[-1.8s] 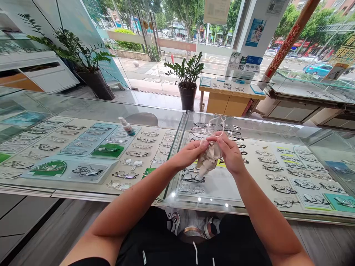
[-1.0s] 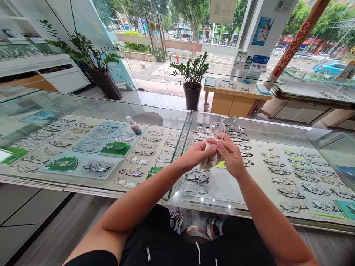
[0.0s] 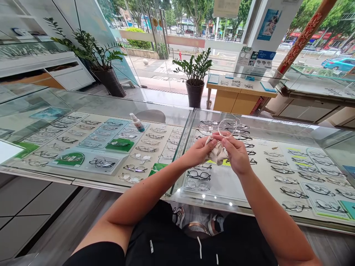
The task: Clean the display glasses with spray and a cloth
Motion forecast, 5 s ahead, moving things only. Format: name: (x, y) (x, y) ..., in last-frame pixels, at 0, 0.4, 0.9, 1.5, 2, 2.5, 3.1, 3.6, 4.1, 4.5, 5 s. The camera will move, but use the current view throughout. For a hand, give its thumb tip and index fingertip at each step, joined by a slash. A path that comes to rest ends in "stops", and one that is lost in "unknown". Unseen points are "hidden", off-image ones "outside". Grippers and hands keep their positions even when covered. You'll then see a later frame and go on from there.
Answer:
left hand: (219, 141)/(218, 149) (222, 154)/(225, 148) (220, 147)/(219, 150) (220, 143)/(221, 147) (222, 146)/(224, 146) (223, 151)/(223, 146) (223, 149)/(221, 148) (219, 142)/(217, 149) (222, 148)/(219, 150) (224, 152)/(221, 149) (221, 152)/(220, 151)
right hand: (223, 140)/(213, 138) (222, 139)/(216, 137) (223, 139)/(218, 138) (222, 139)/(221, 141) (221, 141)/(221, 143) (222, 140)/(221, 142) (222, 140)/(221, 142) (223, 139)/(222, 140) (219, 141)/(220, 145) (221, 139)/(220, 141) (224, 137)/(222, 140)

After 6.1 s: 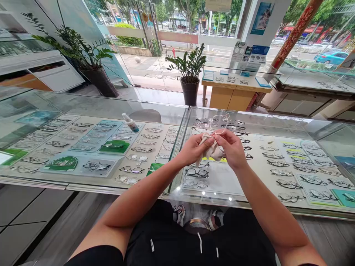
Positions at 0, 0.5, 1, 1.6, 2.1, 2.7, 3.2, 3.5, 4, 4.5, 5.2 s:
clear-framed glasses: (217, 131) (230, 124) (227, 126) (217, 139) (213, 140) (237, 53) (237, 69) (237, 69) (240, 72) (242, 74) (244, 75)
beige cleaning cloth: (211, 148) (197, 136) (156, 131) stops
left hand: (216, 140)/(210, 147) (189, 114)/(193, 122) (167, 111)/(171, 116) (212, 148)/(205, 116) (209, 139)/(202, 121) (224, 69)/(193, 41) (227, 85)/(200, 63) (225, 84)/(204, 56) (231, 89)/(211, 49) (230, 91)/(211, 51) (231, 94)/(215, 58)
right hand: (216, 136)/(216, 138) (231, 128)/(229, 131) (230, 129)/(230, 133) (221, 140)/(223, 144) (229, 133)/(219, 136) (254, 97)/(285, 48) (254, 93)/(277, 54) (253, 93)/(269, 56) (251, 97)/(271, 64) (253, 99)/(273, 65) (254, 100)/(275, 66)

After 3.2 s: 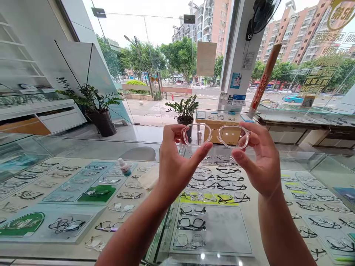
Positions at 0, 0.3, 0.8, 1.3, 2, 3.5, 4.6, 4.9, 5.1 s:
left hand: (210, 144)/(191, 132) (209, 144)/(193, 128) (213, 147)/(197, 125) (213, 148)/(197, 125) (214, 149)/(200, 129) stops

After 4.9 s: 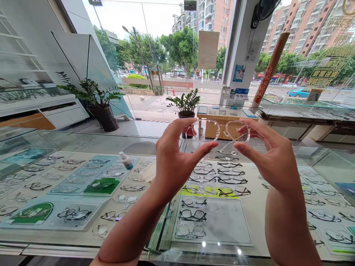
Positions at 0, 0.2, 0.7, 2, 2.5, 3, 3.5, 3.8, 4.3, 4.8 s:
left hand: (216, 143)/(200, 123) (217, 143)/(200, 123) (217, 144)/(200, 123) (217, 142)/(201, 124) (217, 142)/(201, 125) (216, 141)/(201, 127) (218, 142)/(202, 122) (217, 142)/(201, 123) (213, 137)/(200, 115) (213, 136)/(195, 114)

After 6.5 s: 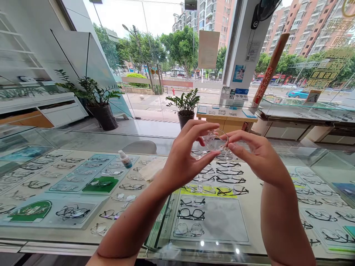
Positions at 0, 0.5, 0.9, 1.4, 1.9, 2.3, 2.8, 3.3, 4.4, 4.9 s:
clear-framed glasses: (217, 143) (221, 128) (219, 134) (212, 133) (208, 135) (207, 137) (204, 145) (206, 143) hidden hidden
left hand: (220, 153)/(221, 127) (219, 145)/(220, 145) (221, 140)/(219, 142) (210, 136)/(210, 138) (203, 138)/(203, 139) (203, 137)/(203, 138) (200, 143)/(202, 145) (206, 142)/(206, 141) (187, 257)/(185, 260) (192, 259)/(190, 265)
right hand: (228, 146)/(226, 147) (232, 136)/(229, 139) (220, 140)/(216, 138) (220, 143)/(216, 138) (235, 141)/(226, 140) (238, 151)/(227, 153) (232, 157)/(224, 163) (229, 160)/(226, 167) (252, 264)/outside outside

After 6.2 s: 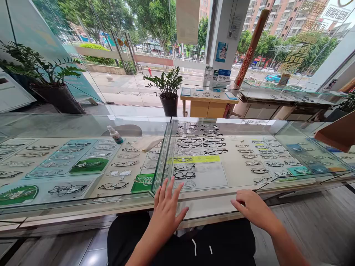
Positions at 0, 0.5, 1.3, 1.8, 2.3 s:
thin dark-framed glasses: hidden (212, 127) (206, 128) (212, 131) (224, 204)
left hand: (182, 202)/(183, 184) (188, 211)/(185, 187) (179, 207)/(184, 186) (184, 209)/(186, 186) (190, 213)/(186, 187)
right hand: (232, 199)/(244, 212) (218, 129)/(216, 132) (206, 130)/(206, 126) (217, 133)/(218, 134) (227, 212)/(234, 215)

